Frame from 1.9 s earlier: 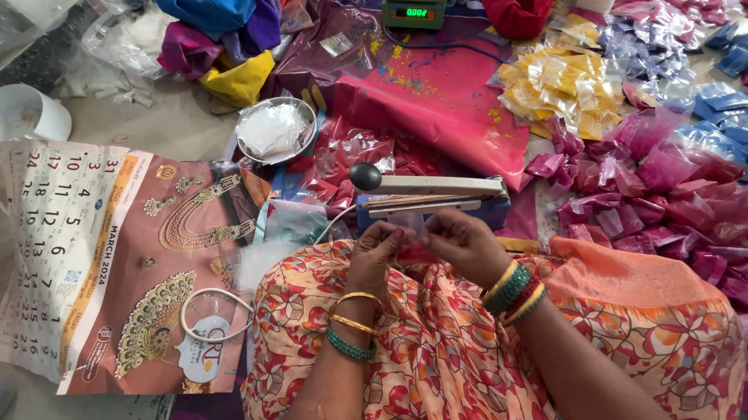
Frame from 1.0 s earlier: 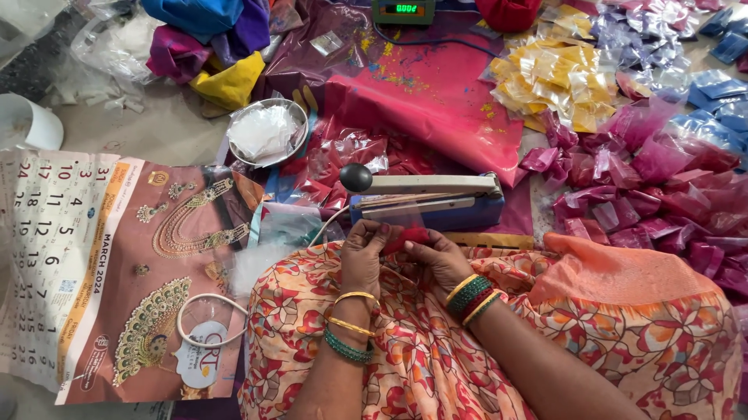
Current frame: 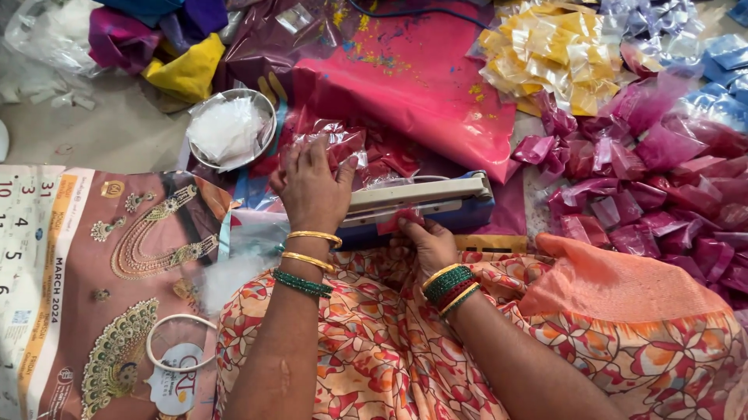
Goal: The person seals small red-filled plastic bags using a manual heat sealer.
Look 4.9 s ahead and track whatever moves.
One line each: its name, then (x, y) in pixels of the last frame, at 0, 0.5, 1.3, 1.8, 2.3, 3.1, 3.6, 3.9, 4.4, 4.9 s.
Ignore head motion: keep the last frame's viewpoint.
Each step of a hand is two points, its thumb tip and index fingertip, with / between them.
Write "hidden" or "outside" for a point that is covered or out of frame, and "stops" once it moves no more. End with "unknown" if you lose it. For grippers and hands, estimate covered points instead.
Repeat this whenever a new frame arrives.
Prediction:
small clear bag of red powder: (400, 219) (400, 215) (399, 222) (408, 215) (383, 243) (389, 253) (284, 244) (282, 212) hidden hidden
left hand: (356, 159)/(322, 133) (348, 166)/(323, 146) (355, 168)/(324, 153) (348, 251)/(341, 241) (366, 239)/(366, 232) (375, 247)/(373, 244) (273, 240)/(270, 241) (300, 219)/(261, 195) (376, 299)/(352, 297) (393, 306)/(373, 306)
right hand: (404, 221)/(404, 219) (422, 211)/(412, 217) (426, 216)/(411, 224) (421, 217)/(420, 216) (399, 243)/(396, 238) (400, 245)/(401, 242) (408, 237)/(410, 236) (405, 241)/(405, 241) (388, 293)/(383, 284) (403, 302)/(389, 292)

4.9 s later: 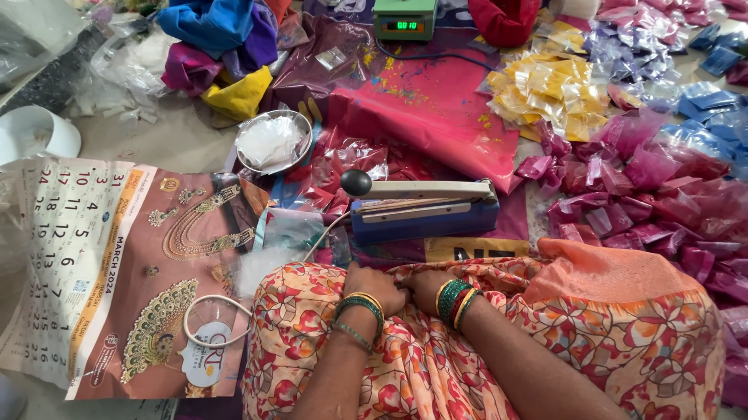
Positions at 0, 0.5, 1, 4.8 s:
left hand: (401, 291)/(383, 294) (409, 319)/(395, 289) (448, 350)/(444, 354) (460, 294)/(457, 285)
right hand: (410, 293)/(396, 285) (404, 296)/(400, 285) (407, 291)/(397, 286) (399, 336)/(405, 325)

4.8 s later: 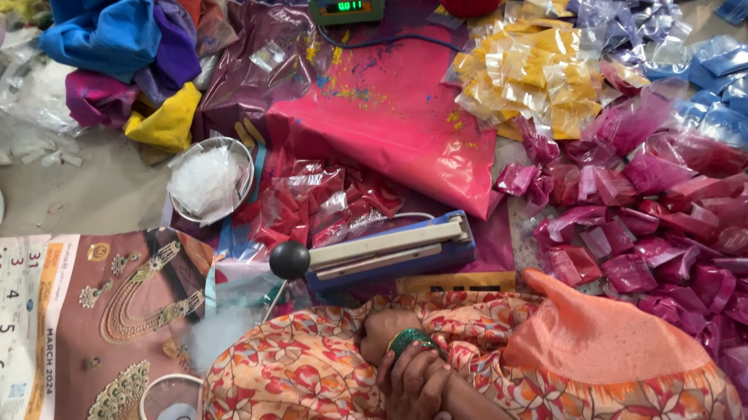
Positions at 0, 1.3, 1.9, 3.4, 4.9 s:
small clear bag of red powder: outside outside outside (432, 285) (382, 308)
left hand: (445, 380)/(441, 362) outside/(464, 378) outside/(457, 373) (476, 369)/(428, 319) (344, 311)/(315, 299)
right hand: (385, 414)/(390, 400) (378, 343)/(392, 342) (380, 346)/(392, 345) (460, 286)/(459, 271) (388, 316)/(384, 305)

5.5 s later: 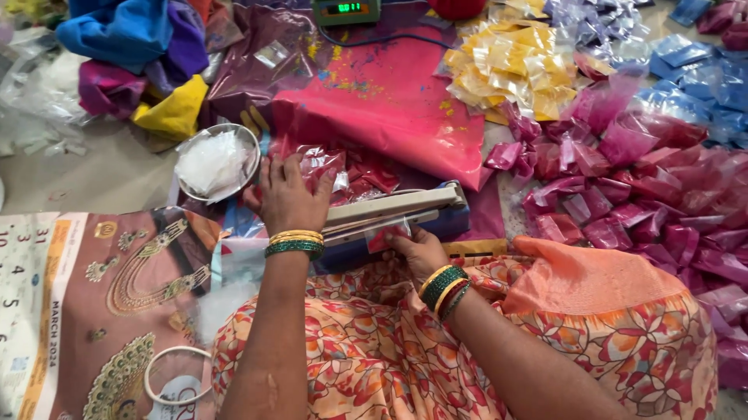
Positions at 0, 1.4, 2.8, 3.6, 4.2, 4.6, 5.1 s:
small clear bag of red powder: (387, 236) (394, 227) (374, 252) (380, 257) (292, 265) (274, 212) hidden
left hand: (330, 173)/(295, 154) (333, 186)/(307, 170) (363, 245)/(363, 240) (358, 247)/(358, 251) (271, 264)/(270, 264) (287, 231)/(282, 217) (325, 249)/(316, 261)
right hand: (389, 235)/(388, 231) (420, 222)/(398, 231) (386, 254)/(385, 244) (403, 237)/(402, 236) (392, 271)/(392, 269) (386, 291)/(386, 283) (387, 306)/(392, 302)

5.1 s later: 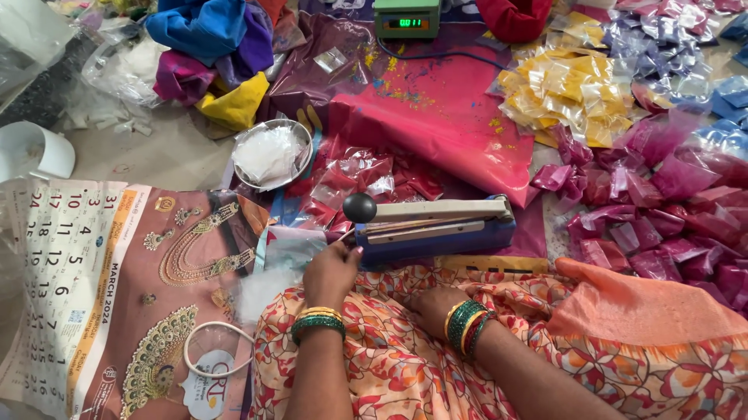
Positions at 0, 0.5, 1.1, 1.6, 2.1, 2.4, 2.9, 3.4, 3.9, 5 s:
left hand: (359, 248)/(348, 260) (377, 271)/(370, 265) (377, 274)/(369, 265) (378, 274)/(370, 264) (378, 274)/(371, 264) (378, 273)/(370, 265) (378, 274)/(371, 264) (378, 273)/(370, 264) (377, 273)/(369, 264) (398, 268)/(381, 283)
right hand: (411, 313)/(415, 310) (410, 316)/(418, 313) (414, 315)/(413, 310) (414, 314)/(412, 309) (413, 313)/(413, 309) (414, 312)/(411, 308) (412, 312)/(413, 309) (413, 313)/(411, 308) (412, 311)/(412, 308) (474, 117)/(487, 102)

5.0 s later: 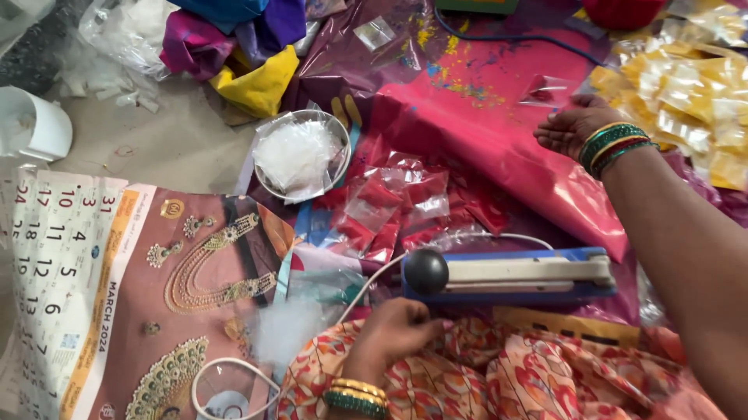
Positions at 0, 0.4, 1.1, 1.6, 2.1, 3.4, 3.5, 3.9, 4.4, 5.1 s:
blue heat sealer with black-knobbed lever: (512, 276) (512, 276) (512, 276) (512, 276) (512, 276) (512, 287) (506, 276) (497, 260) (497, 253) (507, 265)
small clear bag of red powder: (546, 91) (551, 107) outside outside (486, 410) (470, 297) (474, 291) (477, 277) stops
left hand: (449, 326)/(426, 337) (449, 338)/(426, 347) (502, 407)/(507, 328) (464, 329)/(471, 337) (450, 309)/(458, 311) (456, 214)/(413, 185) (463, 204)/(416, 168) (449, 205)/(402, 169) (440, 209)/(401, 176) (438, 210)/(395, 168)
right hand: (555, 118)/(572, 96) (562, 108)/(561, 106) (546, 382)/(547, 368) (514, 370)/(518, 360) (463, 343)/(464, 323) (465, 291)/(461, 284) (471, 285)/(466, 277) (480, 278)/(478, 269) (527, 282)/(489, 286) (510, 280)/(482, 282)

